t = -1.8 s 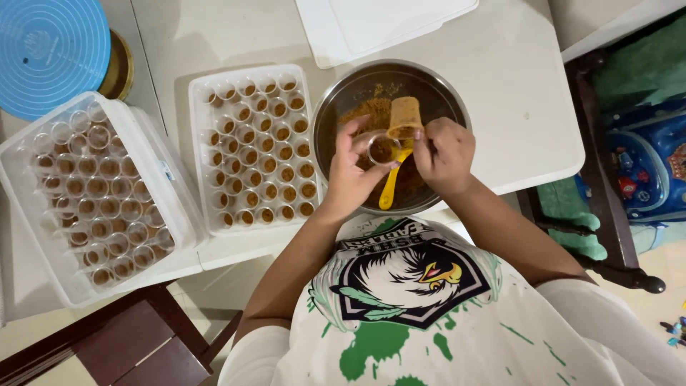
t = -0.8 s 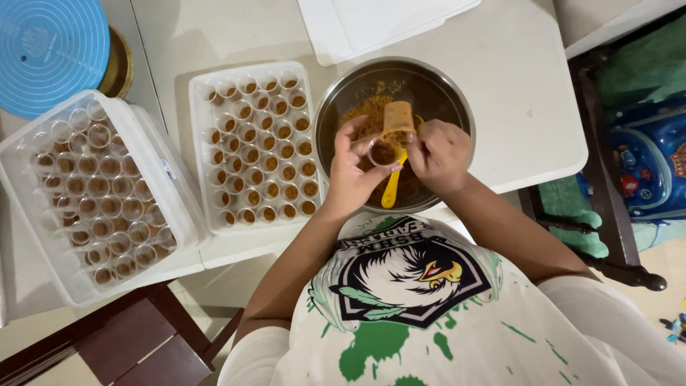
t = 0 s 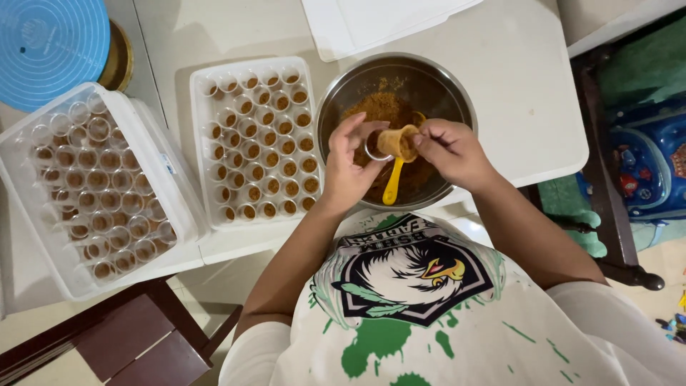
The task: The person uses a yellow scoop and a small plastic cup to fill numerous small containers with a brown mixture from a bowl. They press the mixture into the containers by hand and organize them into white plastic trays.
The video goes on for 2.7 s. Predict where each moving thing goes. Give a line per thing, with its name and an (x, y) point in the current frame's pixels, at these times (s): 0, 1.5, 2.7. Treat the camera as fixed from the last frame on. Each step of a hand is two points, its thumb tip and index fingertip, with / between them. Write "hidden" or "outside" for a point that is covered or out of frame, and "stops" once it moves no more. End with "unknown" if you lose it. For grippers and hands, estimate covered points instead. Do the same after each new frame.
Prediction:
small powder-coated plastic cup: (398, 143) (384, 150) (452, 146)
small clear plastic container: (376, 145) (373, 154) (213, 109)
left hand: (392, 157)/(363, 117) (383, 159)/(374, 127) (223, 108)/(213, 109)
right hand: (421, 141)/(423, 151) (394, 147)/(397, 148) (468, 144)/(464, 152)

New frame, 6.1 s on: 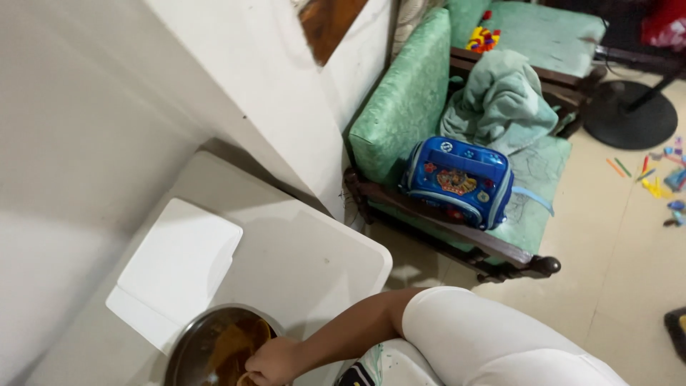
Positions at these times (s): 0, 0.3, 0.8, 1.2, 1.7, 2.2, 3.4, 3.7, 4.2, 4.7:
small powder-coated plastic cup: (248, 381) outside outside outside outside (281, 347) (313, 328) (297, 336) (269, 362) (274, 367)
right hand: (254, 380)/(264, 377) outside outside outside (270, 385)/(282, 376) (284, 345)/(300, 339) (321, 327)/(333, 328) (302, 333)/(310, 332) (277, 362)/(281, 357) (278, 367)/(285, 362)

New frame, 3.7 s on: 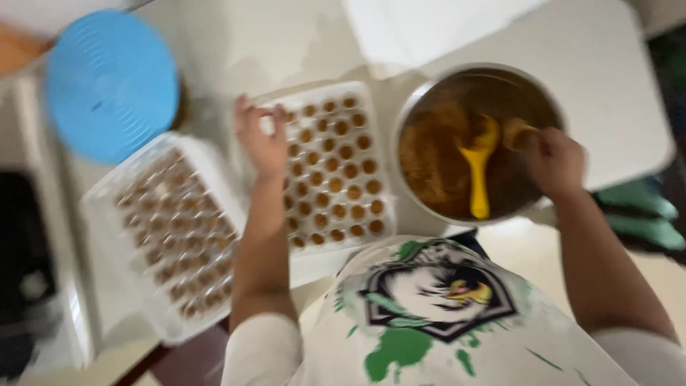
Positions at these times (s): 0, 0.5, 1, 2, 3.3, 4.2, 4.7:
small powder-coated plastic cup: (518, 135) (479, 132) (479, 141) (474, 143) (489, 110) (465, 117) (472, 113)
small clear plastic container: (267, 124) (424, 139) (416, 142) (416, 151) (444, 139) (450, 141) (453, 138)
left hand: (276, 109)/(268, 115) (432, 150)/(426, 148) (427, 153)/(415, 124) (426, 164)/(413, 129) (454, 151)/(437, 108) (459, 152)/(440, 107) (463, 155)/(441, 112)
right hand: (531, 137)/(535, 143) (489, 139)/(490, 139) (486, 144)/(488, 146) (481, 146)/(483, 144) (496, 121)/(505, 130) (468, 134)/(485, 138) (478, 130)/(492, 134)

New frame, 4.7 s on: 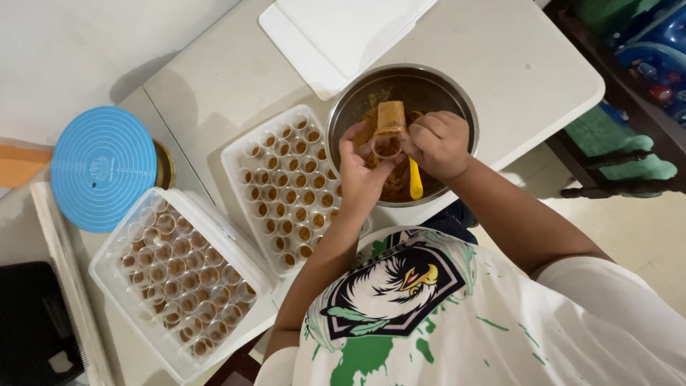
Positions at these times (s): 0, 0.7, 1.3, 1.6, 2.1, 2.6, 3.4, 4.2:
small powder-coated plastic cup: (390, 120) (404, 114) (391, 129) (398, 121) (392, 149) (381, 150) (431, 118) (434, 143)
small clear plastic container: (386, 146) (383, 152) (388, 156) (382, 151) (377, 152) (369, 155) (325, 152) (228, 158)
left hand: (398, 158)/(369, 126) (396, 164)/(363, 130) (403, 165)/(368, 131) (393, 164)/(359, 129) (391, 164)/(365, 127) (383, 166)/(367, 135) (346, 166)/(327, 156) (240, 158)/(237, 158)
right hand: (402, 133)/(412, 134) (417, 121)/(426, 133) (404, 139)/(413, 142) (411, 131)/(422, 137) (405, 147)/(411, 156) (389, 147)/(400, 150) (442, 115)/(444, 126) (444, 141)/(447, 147)

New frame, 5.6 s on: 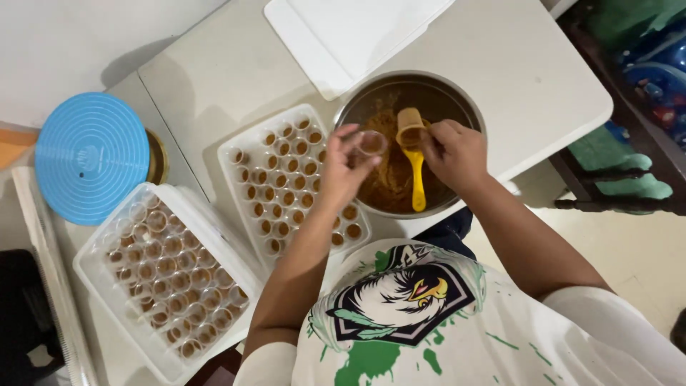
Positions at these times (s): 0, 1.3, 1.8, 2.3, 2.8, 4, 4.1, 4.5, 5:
small powder-coated plastic cup: (409, 127) (396, 135) (396, 137) (404, 133) (411, 121) (390, 171) (386, 170) (374, 169) (360, 170)
small clear plastic container: (370, 145) (393, 158) (394, 158) (389, 158) (391, 159) (376, 177) (372, 176) (353, 172) (318, 167)
left hand: (378, 159)/(356, 127) (402, 170)/(376, 134) (402, 171)/(376, 135) (397, 171)/(372, 139) (396, 171)/(373, 142) (391, 187)/(380, 157) (382, 183)/(374, 157) (362, 183)/(351, 152) (334, 176)/(318, 149)
right hand: (422, 134)/(428, 134) (406, 150)/(416, 151) (407, 151)/(418, 151) (412, 147)/(425, 151) (422, 132)/(431, 138) (400, 170)/(401, 168) (395, 169)/(398, 168) (387, 172)/(389, 172) (371, 169)/(373, 175)

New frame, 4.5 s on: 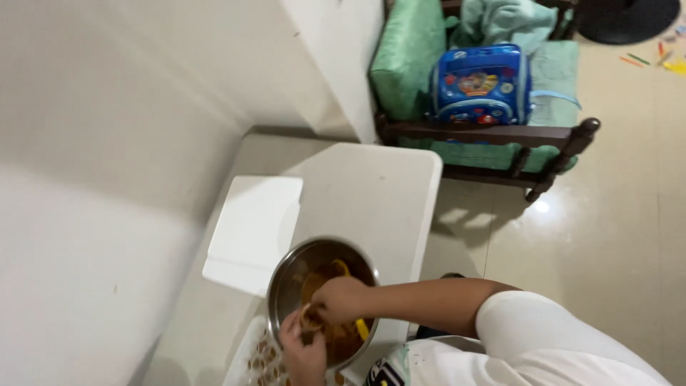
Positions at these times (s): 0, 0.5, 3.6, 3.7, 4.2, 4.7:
small powder-coated plastic cup: (312, 317) (301, 329) (311, 359) (316, 356) (324, 359) (291, 350)
small clear plastic container: (307, 328) (290, 339) (306, 365) (314, 363) (314, 385) outside
left hand: (319, 330)/(295, 314) (306, 335)/(282, 325) (312, 375)/(316, 354) (314, 359)/(318, 338) (330, 374)/(294, 373) outside
right hand: (321, 313)/(326, 309) (306, 322)/(315, 323) (313, 351)/(325, 348) (318, 351)/(328, 348) (327, 353)/(328, 351) (295, 339)/(298, 343)

